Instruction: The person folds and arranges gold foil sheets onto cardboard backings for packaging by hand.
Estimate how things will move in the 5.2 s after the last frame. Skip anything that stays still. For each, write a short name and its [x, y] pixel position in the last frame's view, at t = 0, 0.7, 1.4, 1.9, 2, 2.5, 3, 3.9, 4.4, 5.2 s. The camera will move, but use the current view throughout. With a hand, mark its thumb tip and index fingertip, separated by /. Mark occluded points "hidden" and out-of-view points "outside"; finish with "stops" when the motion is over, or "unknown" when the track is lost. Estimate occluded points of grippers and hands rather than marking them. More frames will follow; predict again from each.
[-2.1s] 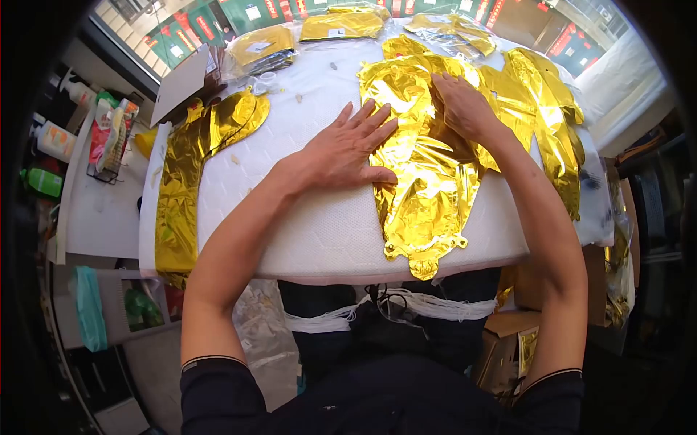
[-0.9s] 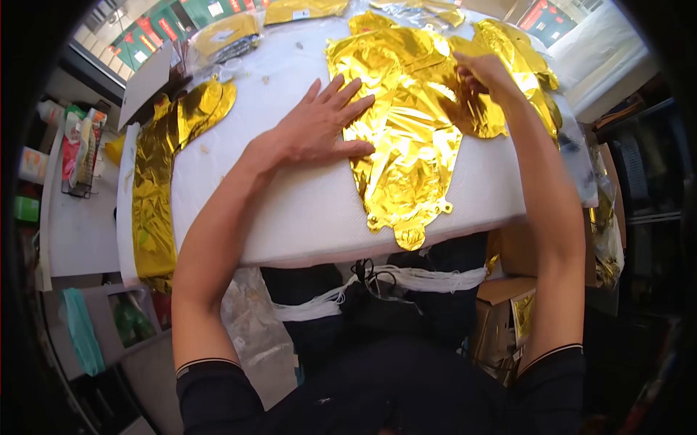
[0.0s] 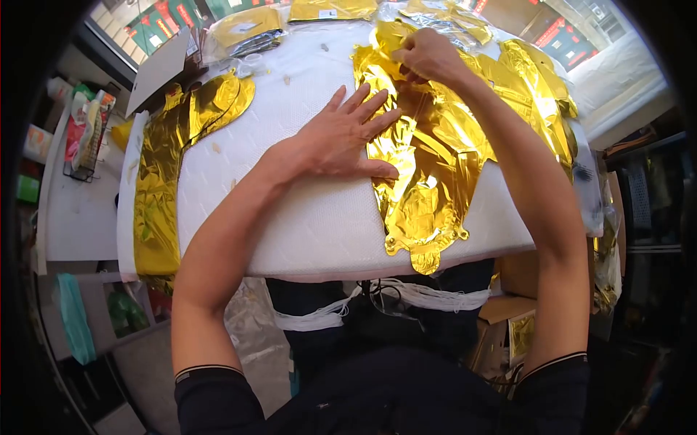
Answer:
right hand: [390, 53]/[402, 59] [494, 98]/[508, 117] [430, 71]/[440, 84] [478, 96]/[466, 82] [474, 119]/[459, 99] [427, 128]/[417, 106] [400, 120]/[394, 91] [450, 169]/[426, 142] [500, 237]/[476, 224] [454, 253]/[431, 244]

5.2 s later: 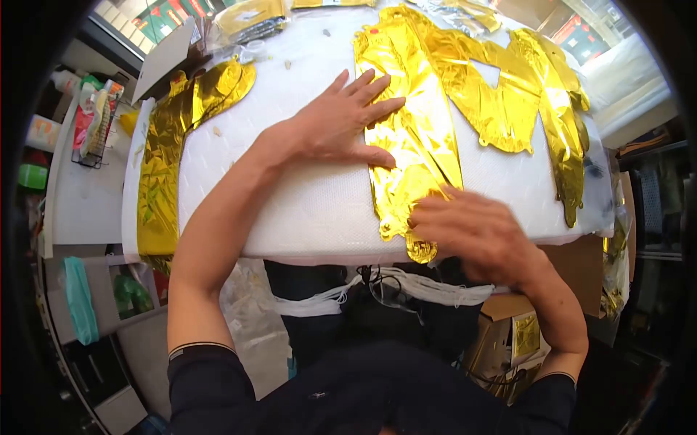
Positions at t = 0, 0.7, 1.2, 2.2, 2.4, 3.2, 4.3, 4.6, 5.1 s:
gold foil balloon: [411, 130] [410, 131] [409, 134] [413, 130] [411, 130] [396, 53] [400, 65] [395, 64] [399, 70]
right hand: [451, 241]/[427, 230] [436, 108]/[416, 82] [427, 71]/[415, 56] [458, 164]/[442, 144] [448, 149]/[431, 132] [420, 64]/[463, 83] [435, 96]/[440, 84] [432, 97]/[439, 87] [435, 96]/[443, 83]

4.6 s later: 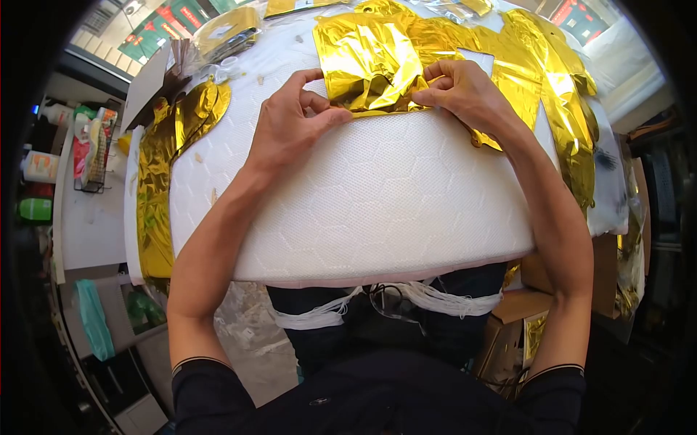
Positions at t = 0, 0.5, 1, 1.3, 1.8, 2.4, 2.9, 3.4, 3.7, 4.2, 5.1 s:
left hand: [346, 117]/[326, 81] [341, 106]/[323, 80] [330, 110]/[315, 82] [372, 99]/[378, 58] [384, 103]/[389, 64] [383, 102]/[388, 59] [382, 102]/[397, 67] [385, 102]/[400, 71] stops
right hand: [415, 97]/[424, 84] [417, 96]/[429, 78] [415, 94]/[427, 87] [414, 94]/[425, 87] [409, 67]/[432, 88] [429, 71]/[437, 74] [425, 78]/[433, 77] [425, 80]/[433, 80] [440, 88]/[434, 86] [437, 102]/[430, 94] [435, 84]/[413, 75]

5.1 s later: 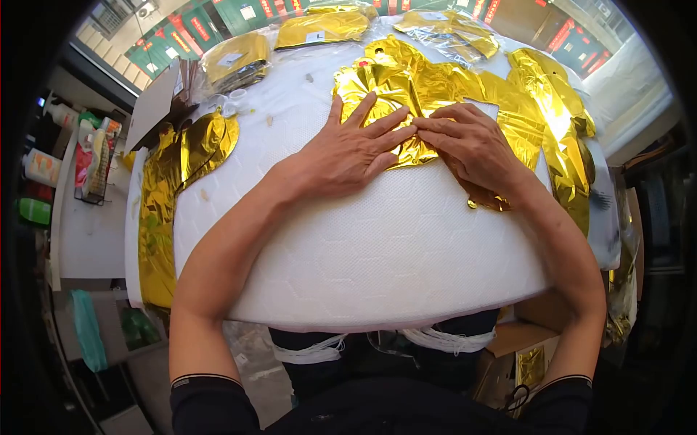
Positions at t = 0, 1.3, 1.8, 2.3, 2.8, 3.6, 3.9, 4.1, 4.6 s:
right hand: [442, 138]/[422, 130] [425, 114]/[430, 115] [411, 94]/[425, 106] [410, 94]/[430, 106] [403, 90]/[421, 104] [436, 139]/[443, 163] [428, 151]/[438, 173] [427, 162]/[432, 176] [447, 196]/[427, 161]

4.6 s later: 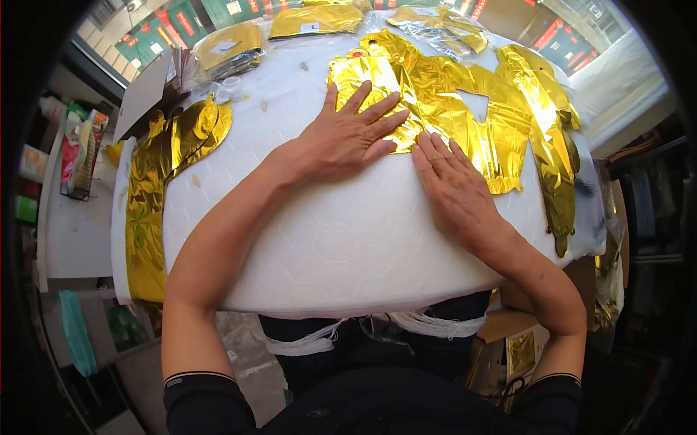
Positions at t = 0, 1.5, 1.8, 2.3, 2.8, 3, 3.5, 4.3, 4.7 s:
gold foil balloon: [376, 101] [378, 99] [377, 93] [388, 58] [372, 292] [375, 297] [374, 301] [376, 268] [373, 265]
left hand: [388, 142]/[406, 112] [339, 77]/[326, 43] [349, 84]/[334, 79] [323, 93]/[337, 80] [335, 304]/[349, 296] [333, 302]/[351, 298] [323, 308]/[333, 308] [331, 303]/[324, 305] [333, 294]/[321, 299]
right hand: [440, 180]/[421, 146] [401, 87]/[415, 93] [406, 80]/[413, 88] [433, 93]/[430, 91] [424, 294]/[416, 290] [428, 309]/[422, 303] [424, 300]/[421, 301] [425, 283]/[435, 282] [416, 276]/[435, 278]

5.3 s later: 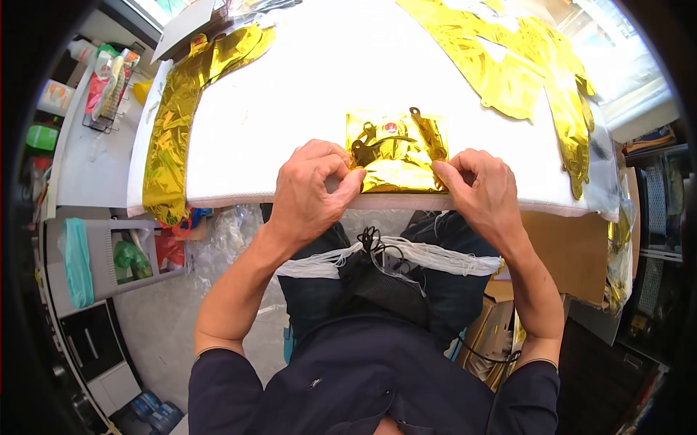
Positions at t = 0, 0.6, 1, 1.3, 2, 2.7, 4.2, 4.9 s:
gold foil balloon: [396, 152] [398, 153] [398, 155] [400, 154] [398, 154] [396, 153] [414, 133] [396, 108]
left hand: [358, 173]/[344, 181] [358, 172]/[341, 176] [363, 168]/[348, 146] [414, 224]/[431, 156] [406, 219]/[426, 160] [405, 200]/[418, 150] [381, 88]/[378, 105] [368, 57]/[362, 73]
right hand: [443, 166]/[455, 173] [441, 171]/[456, 182] [442, 174]/[458, 186] [443, 173]/[457, 184] [456, 166]/[464, 172] [442, 192]/[433, 157] [446, 96]/[455, 113] [426, 75]/[425, 86]

